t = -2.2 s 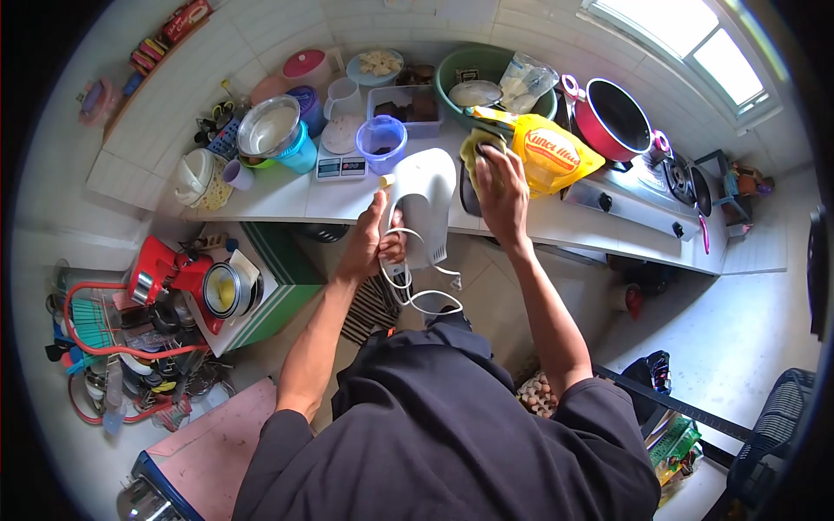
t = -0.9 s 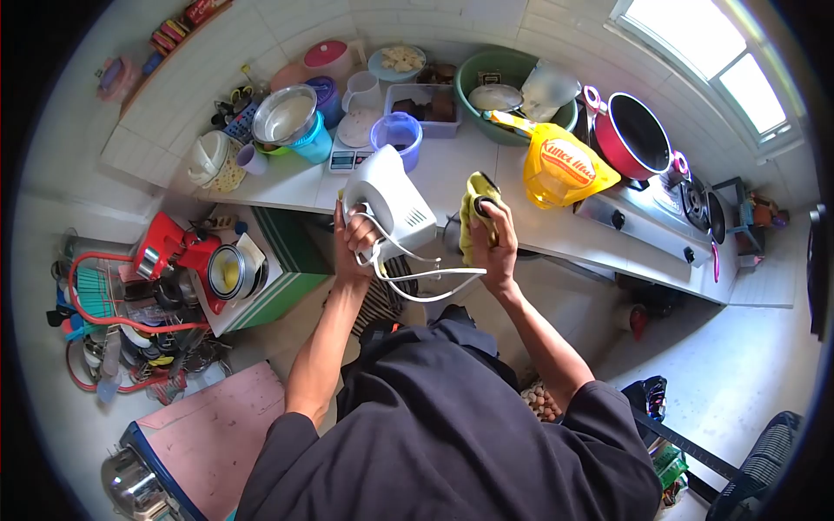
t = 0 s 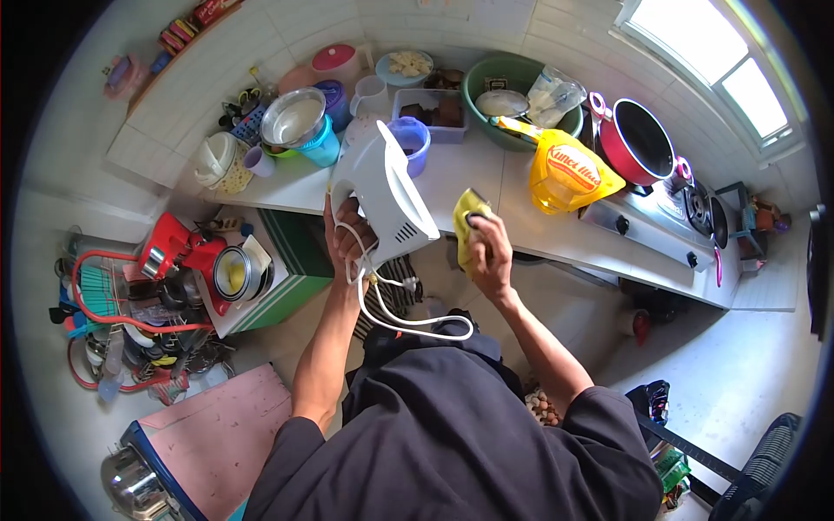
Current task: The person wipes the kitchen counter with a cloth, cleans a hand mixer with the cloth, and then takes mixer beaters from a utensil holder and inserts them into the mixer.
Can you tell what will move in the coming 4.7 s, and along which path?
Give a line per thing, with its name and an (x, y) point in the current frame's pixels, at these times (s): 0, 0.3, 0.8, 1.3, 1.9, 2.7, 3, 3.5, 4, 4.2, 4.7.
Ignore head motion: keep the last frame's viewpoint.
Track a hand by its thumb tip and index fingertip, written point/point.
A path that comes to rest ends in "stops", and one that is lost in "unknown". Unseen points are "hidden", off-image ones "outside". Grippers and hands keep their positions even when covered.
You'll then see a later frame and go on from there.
white hand mixer: (383, 193) (387, 208) (383, 208) (390, 224) (376, 183) (386, 203) (428, 206) (454, 188) (451, 181) stops
yellow and black cloth: (470, 221) (414, 173) (406, 123) (397, 160) (443, 249) (483, 190) (493, 191) stops
left hand: (329, 195)/(337, 221) (332, 200)/(334, 228) (329, 197)/(337, 231) (338, 197)/(344, 230) (316, 195)/(337, 211) (354, 196)/(370, 221) (417, 189)/(422, 214) (462, 173)/(458, 186) (464, 168)/(459, 179) (459, 171)/(452, 180) (427, 171)/(424, 172)
right hand: (477, 239)/(473, 223) (423, 191)/(410, 174) (406, 129)/(404, 113) (408, 193)/(397, 162) (430, 203)/(416, 219) (481, 188)/(490, 166) (467, 189)/(473, 180) (467, 191)/(465, 187) (460, 200)/(460, 190) (458, 201)/(463, 195) (478, 209)/(482, 203)

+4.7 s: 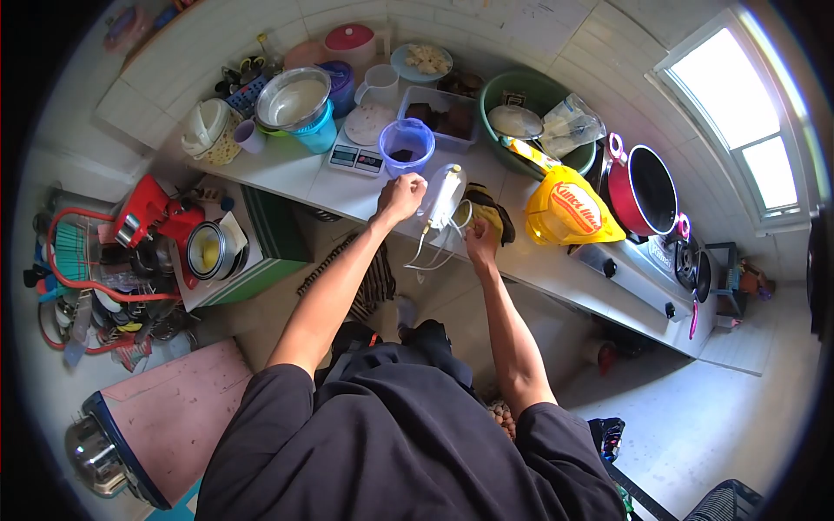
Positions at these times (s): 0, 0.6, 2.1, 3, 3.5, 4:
metal mixer beater: hidden hidden hidden hidden (43, 303) (31, 315)
left hand: (425, 183)/(421, 181) (379, 200)/(378, 199) (83, 350)/(85, 342) (40, 315)/(34, 313) (44, 305)/(41, 297) unknown
right hand: (469, 228)/(474, 221) (480, 225)/(493, 210) (92, 271)/(90, 259) unknown

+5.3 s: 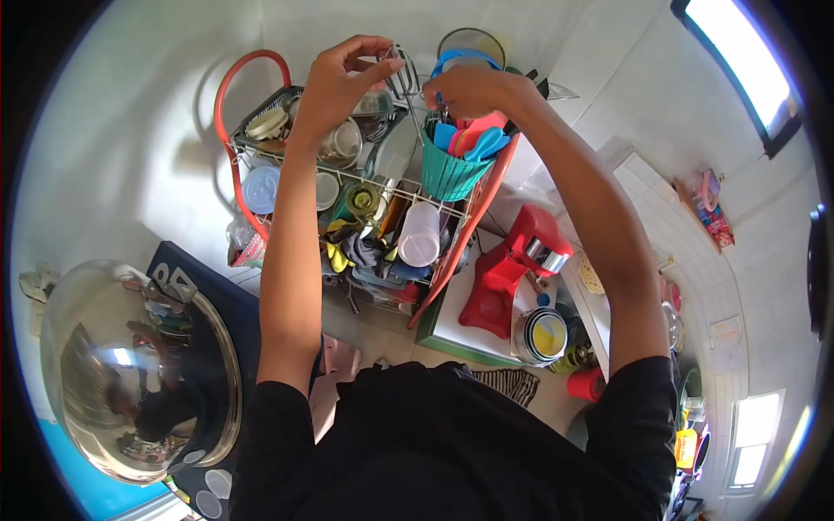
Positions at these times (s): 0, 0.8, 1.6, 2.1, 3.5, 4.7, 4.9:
metal mixer beater: (405, 86) (407, 86) (412, 82) (409, 83) (449, 54) (688, 403) (682, 410)
metal mixer beater: hidden hidden hidden hidden (546, 76) (703, 442) (700, 449)
left hand: (397, 64)/(392, 45) (406, 66)/(400, 48) (415, 62)/(409, 44) (408, 64)/(403, 46) (418, 5)/outside (694, 394)/(696, 385) (688, 403)/(690, 396)
right hand: (457, 110)/(439, 104) (495, 61)/(471, 65) (499, 86)/(500, 86) (460, 115)/(449, 111) (658, 33)/(643, 51) (723, 440)/(712, 447) (717, 448)/(708, 453)

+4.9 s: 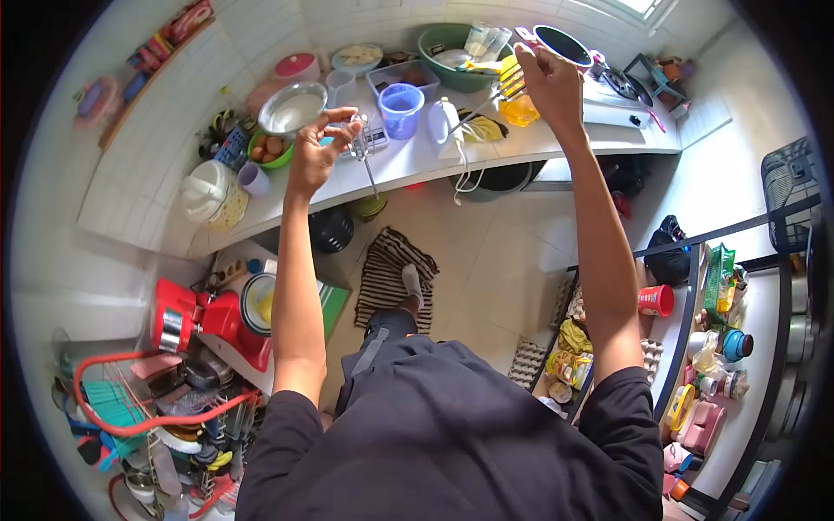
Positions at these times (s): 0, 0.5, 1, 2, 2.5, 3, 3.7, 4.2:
metal mixer beater: (364, 150) (376, 107) (365, 108) (353, 111) stops
metal mixer beater: (502, 90) (495, 68) (478, 54) (492, 51) (490, 56) (499, 62) (529, 77) (533, 83)
left hand: (360, 128)/(357, 113) (375, 82)/(374, 79) (355, 84)/(362, 85) (354, 96)/(350, 100) (348, 100)/(342, 102) (398, 60)/(393, 60) (456, 123)/(427, 100) (449, 124)/(436, 117)
right hand: (520, 49)/(527, 70) (507, 39)/(515, 57) (485, 29)/(495, 46) (496, 31)/(508, 44) (495, 36)/(508, 50) (506, 43)/(515, 57) (537, 57)/(539, 68) (540, 65)/(541, 74)

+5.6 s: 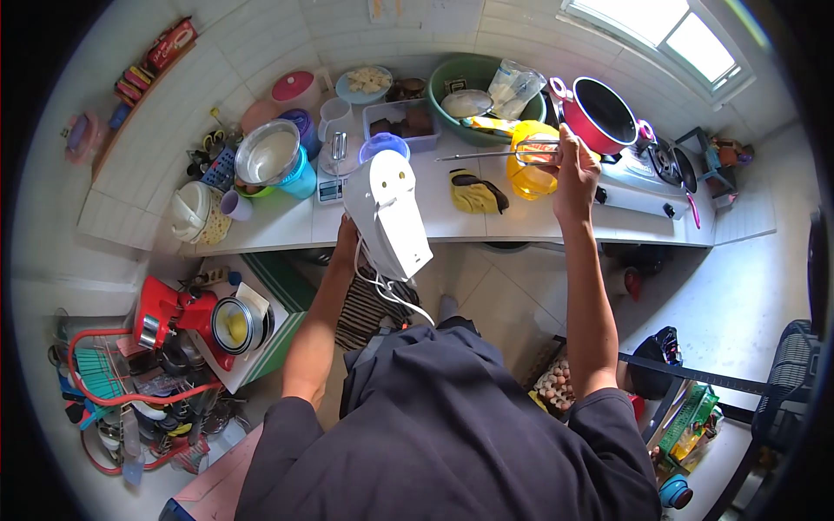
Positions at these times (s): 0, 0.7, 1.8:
white hand mixer: (388, 215) (388, 207) (399, 201)
metal mixer beater: (524, 152) (470, 147) (463, 158)
right hand: (568, 131)/(554, 144) (508, 106)/(504, 132) (484, 140)/(482, 136)

